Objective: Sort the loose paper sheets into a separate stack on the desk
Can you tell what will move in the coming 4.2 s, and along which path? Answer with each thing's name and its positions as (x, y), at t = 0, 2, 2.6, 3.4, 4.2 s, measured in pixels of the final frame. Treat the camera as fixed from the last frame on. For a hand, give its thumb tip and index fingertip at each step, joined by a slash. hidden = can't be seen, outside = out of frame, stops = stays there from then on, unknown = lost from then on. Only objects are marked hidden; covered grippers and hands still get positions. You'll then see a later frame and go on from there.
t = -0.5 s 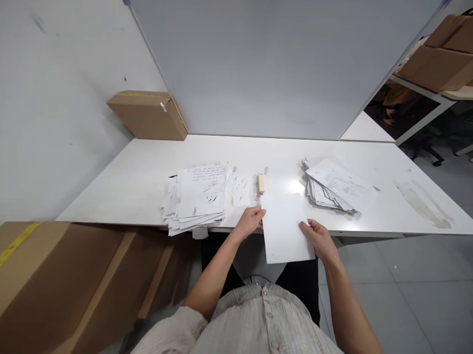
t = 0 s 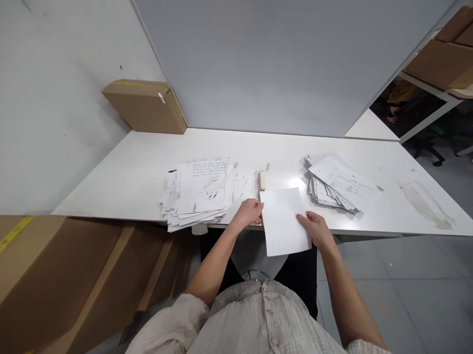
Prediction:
blank white paper sheets: (285, 220) (205, 192) stops
white sheets with printed letter: (341, 180) (341, 180) (335, 175) (333, 173) (310, 218)
left hand: (263, 206)/(262, 213) (259, 195)/(264, 194) (253, 195)/(261, 182) (262, 195)/(264, 183) (259, 196)/(264, 193)

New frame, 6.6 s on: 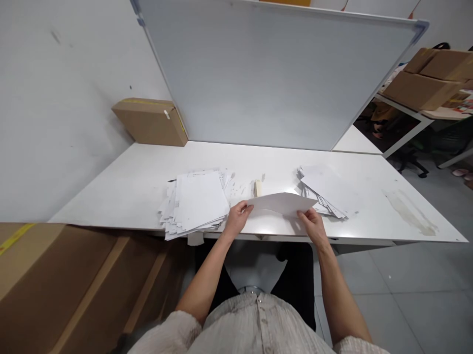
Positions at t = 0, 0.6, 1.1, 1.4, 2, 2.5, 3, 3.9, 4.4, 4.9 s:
white sheets with printed letter: (280, 204) (279, 212) (282, 209) (284, 211) (281, 224) (282, 236) (281, 229) (281, 222) (274, 213) (198, 200)
left hand: (253, 207)/(253, 210) (253, 211)/(253, 201) (257, 207)/(256, 210) (256, 206)/(253, 212) (265, 213)/(266, 215) (267, 216)/(266, 222) (254, 207)/(251, 196) (249, 205)/(258, 195) unknown
right hand: (298, 212)/(297, 209) (308, 218)/(305, 209) (306, 213)/(305, 219) (310, 213)/(311, 221) (307, 235)/(305, 231) (293, 243)/(288, 233) (290, 232)/(288, 220) (288, 225)/(287, 214) (286, 220)/(285, 203) (236, 204)/(234, 192)

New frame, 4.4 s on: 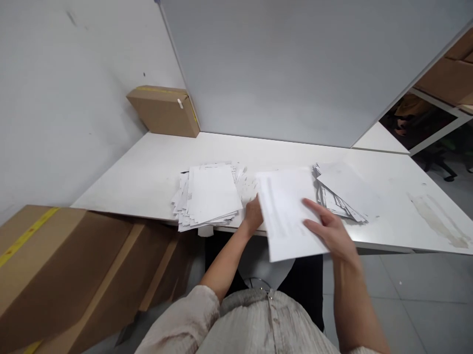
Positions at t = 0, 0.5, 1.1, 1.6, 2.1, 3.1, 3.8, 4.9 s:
white sheets with printed letter: (291, 212) (213, 193) stops
off-white paper sheets: (349, 190) (349, 190) (349, 187) (343, 185) (343, 184) (370, 168) (317, 203) (298, 206)
right hand: (304, 221)/(303, 202) (250, 200)/(249, 188) (334, 192)/(335, 189) (349, 189)/(347, 181) (335, 190)/(333, 191) (386, 173)/(382, 172) (356, 189)/(356, 189) (327, 198)/(311, 196)

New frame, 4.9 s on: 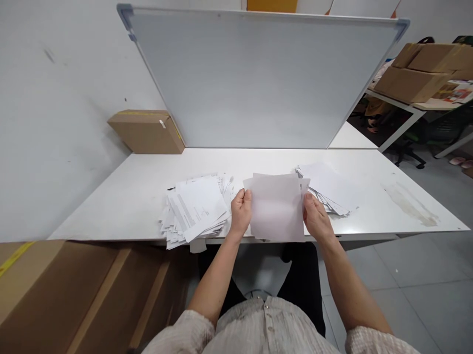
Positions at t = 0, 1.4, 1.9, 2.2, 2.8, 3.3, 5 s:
off-white paper sheets: (277, 206) (278, 208) (277, 231) (283, 233) (280, 219) (279, 220) (198, 206)
left hand: (252, 191)/(252, 200) (257, 194)/(257, 199) (262, 223)/(267, 224) (263, 224)/(263, 221) (250, 205)/(257, 193) (248, 207)/(259, 196) (250, 207)/(260, 195)
right hand: (302, 195)/(291, 196) (298, 203)/(293, 194) (292, 232)/(290, 229) (294, 235)/(296, 236) (291, 225)/(292, 226) (291, 225)/(291, 226) (263, 199)/(262, 197)

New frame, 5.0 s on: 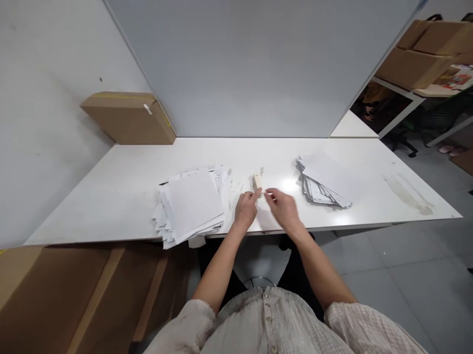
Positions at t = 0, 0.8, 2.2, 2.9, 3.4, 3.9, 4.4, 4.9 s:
white sheets with handwriting: (330, 177) (310, 182) (310, 190) (276, 190) (272, 208) (277, 195) (280, 196) (281, 198)
left hand: (250, 202)/(260, 189) (256, 200)/(256, 186) (253, 201)/(255, 196) (256, 197)/(260, 196) (258, 202)/(262, 198) (258, 196)/(261, 189) (259, 194)/(259, 203) (261, 192)/(253, 207)
right hand: (266, 194)/(263, 191) (316, 189)/(311, 190) (362, 187)/(354, 190) (288, 208)/(282, 198) (291, 197)/(297, 184) (295, 196)/(294, 193) (297, 195)/(296, 194) (298, 197)/(298, 196)

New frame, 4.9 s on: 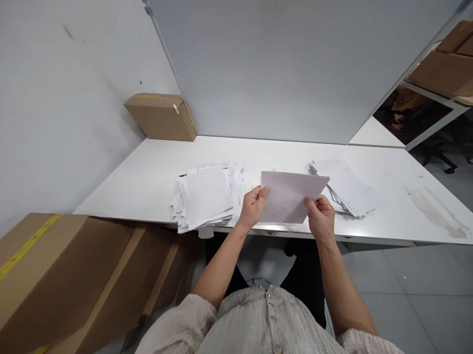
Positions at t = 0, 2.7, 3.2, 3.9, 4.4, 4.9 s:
white sheets with handwriting: (289, 197) (207, 195) stops
white sheets with printed text: (347, 186) (347, 186) (343, 183) (326, 176) (283, 203) (307, 201)
left hand: (270, 189)/(261, 203) (262, 198)/(270, 189) (259, 199)/(269, 189) (266, 198)/(269, 188) (249, 190)/(269, 198) (265, 196)/(270, 198)
right hand: (307, 198)/(307, 198) (255, 185)/(257, 182) (331, 187)/(334, 186) (346, 187)/(342, 189) (304, 199)/(308, 205) (376, 209)/(375, 210)

